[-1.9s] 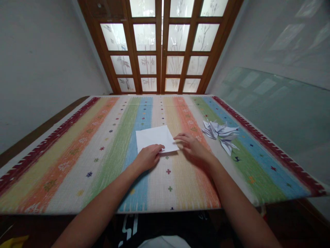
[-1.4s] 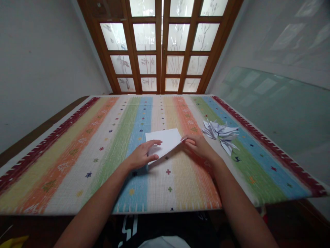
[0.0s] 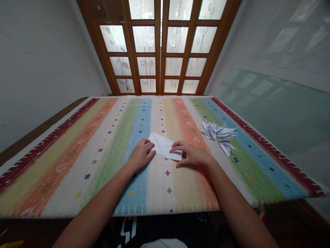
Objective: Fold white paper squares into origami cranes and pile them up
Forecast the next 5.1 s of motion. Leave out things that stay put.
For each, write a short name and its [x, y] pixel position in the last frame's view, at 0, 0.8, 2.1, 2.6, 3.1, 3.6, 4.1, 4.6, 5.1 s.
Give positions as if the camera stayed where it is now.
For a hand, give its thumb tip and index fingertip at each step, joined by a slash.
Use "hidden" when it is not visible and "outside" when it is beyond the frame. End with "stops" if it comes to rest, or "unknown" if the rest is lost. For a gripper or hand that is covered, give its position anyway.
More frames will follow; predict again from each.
left hand: [154, 151]/[155, 148] [158, 153]/[164, 152] [153, 139]/[154, 139] [153, 143]/[143, 129] [161, 153]/[160, 143] [159, 153]/[161, 148] [160, 155]/[161, 149] [160, 157]/[159, 148] [159, 155]/[164, 140]
right hand: [176, 166]/[170, 155] [172, 149]/[171, 144] [174, 153]/[171, 135] [173, 154]/[169, 150] [173, 151]/[173, 143] [174, 153]/[172, 150] [172, 156]/[169, 151] [170, 156]/[170, 145] [169, 157]/[165, 145]

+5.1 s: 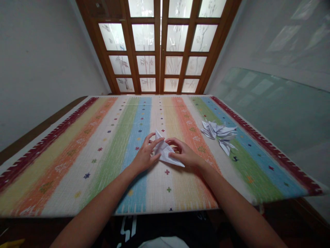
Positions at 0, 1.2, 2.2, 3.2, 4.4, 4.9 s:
left hand: [159, 154]/[163, 140] [159, 149]/[159, 150] [166, 162]/[166, 152] [160, 150]/[155, 147] [163, 163]/[163, 155] [162, 159]/[160, 160]
right hand: [168, 156]/[165, 144] [168, 155]/[164, 150] [168, 162]/[160, 152] [172, 149]/[176, 146] [171, 160]/[169, 160] [166, 156]/[166, 155]

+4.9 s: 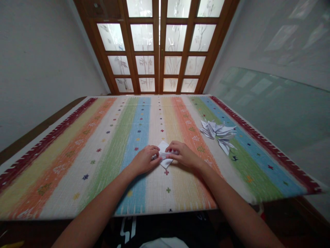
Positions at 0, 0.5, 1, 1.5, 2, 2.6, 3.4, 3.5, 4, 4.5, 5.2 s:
white origami paper: [164, 154] [165, 154] [164, 154] [164, 156] [164, 156] [164, 157] [168, 141] [167, 142] [164, 150] stops
left hand: [161, 159]/[159, 161] [160, 158]/[162, 156] [159, 156]/[160, 152] [159, 157]/[162, 146] [159, 156]/[162, 153] [160, 161]/[162, 155] [160, 155]/[155, 155] [160, 156]/[156, 153] [163, 163]/[161, 160] [159, 155]/[163, 152] [159, 153]/[165, 144]
right hand: [166, 156]/[166, 155] [169, 154]/[167, 148] [170, 152]/[166, 146] [169, 151]/[165, 148] [168, 152]/[164, 153] [169, 155]/[168, 149] [175, 148]/[173, 148] [176, 148]/[173, 149] [169, 161]/[169, 160] [169, 155]/[169, 149] [170, 151]/[167, 146]

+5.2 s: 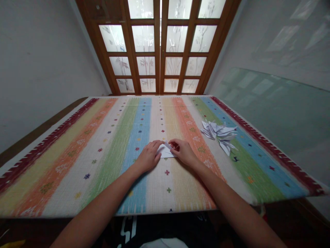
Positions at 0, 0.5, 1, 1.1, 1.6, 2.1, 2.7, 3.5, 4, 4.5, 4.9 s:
left hand: [159, 154]/[165, 144] [162, 153]/[166, 151] [161, 153]/[165, 150] [160, 151]/[164, 147] [162, 157]/[162, 154] [165, 165]/[164, 149] [166, 167]/[164, 148] [168, 164]/[164, 143] [168, 162]/[164, 144] [167, 159]/[163, 144] [167, 157]/[164, 145]
right hand: [171, 151]/[168, 146] [169, 153]/[168, 151] [171, 154]/[169, 152] [171, 153]/[170, 152] [175, 150]/[173, 148] [175, 150]/[172, 147] [175, 147]/[175, 145] [170, 145]/[170, 149] [169, 148]/[171, 154] [169, 164]/[166, 159] [165, 155]/[167, 158]

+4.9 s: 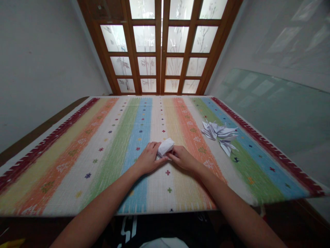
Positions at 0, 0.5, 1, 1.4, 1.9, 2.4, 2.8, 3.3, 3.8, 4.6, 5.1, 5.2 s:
white origami paper: [166, 147] [164, 147] [165, 150] [164, 154] [160, 153] [162, 151] [163, 150] [162, 146] [163, 149] [161, 150] [164, 151] [162, 153]
left hand: [168, 158]/[165, 145] [164, 153]/[165, 146] [160, 155]/[164, 144] [155, 152]/[162, 141] [157, 150]/[156, 151] [165, 163]/[162, 158] [164, 159]/[161, 160] [161, 154]/[160, 154] [159, 157]/[161, 154] [156, 154]/[160, 154] [161, 158]/[163, 153] [164, 161]/[165, 153]
right hand: [166, 155]/[167, 158] [166, 154]/[164, 145] [168, 149]/[168, 146] [177, 152]/[165, 151] [166, 156]/[162, 156] [169, 149]/[161, 149] [167, 149]/[162, 147] [163, 152]/[163, 135] [169, 152]/[163, 143] [166, 153]/[161, 151] [167, 152]/[167, 145] [167, 150]/[167, 142]

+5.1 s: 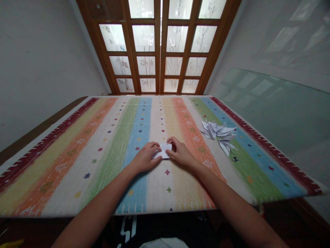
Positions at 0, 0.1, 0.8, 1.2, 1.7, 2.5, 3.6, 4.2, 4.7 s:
white origami paper: [163, 151] [162, 152] [164, 153] [167, 157] [167, 155] [167, 150] [164, 149] [162, 148] [161, 147]
left hand: [160, 158]/[163, 153] [164, 160]/[164, 152] [158, 145]/[158, 148] [159, 158]/[161, 154] [162, 162]/[165, 157] [165, 162]/[164, 152] [166, 160]/[163, 141] [166, 157]/[163, 141] [165, 155]/[164, 143]
right hand: [167, 151]/[167, 145] [166, 150]/[167, 142] [171, 150]/[166, 149] [172, 152]/[168, 152] [169, 163]/[166, 151] [170, 151]/[170, 137] [165, 165]/[164, 158] [165, 160]/[165, 157] [165, 155]/[163, 151]

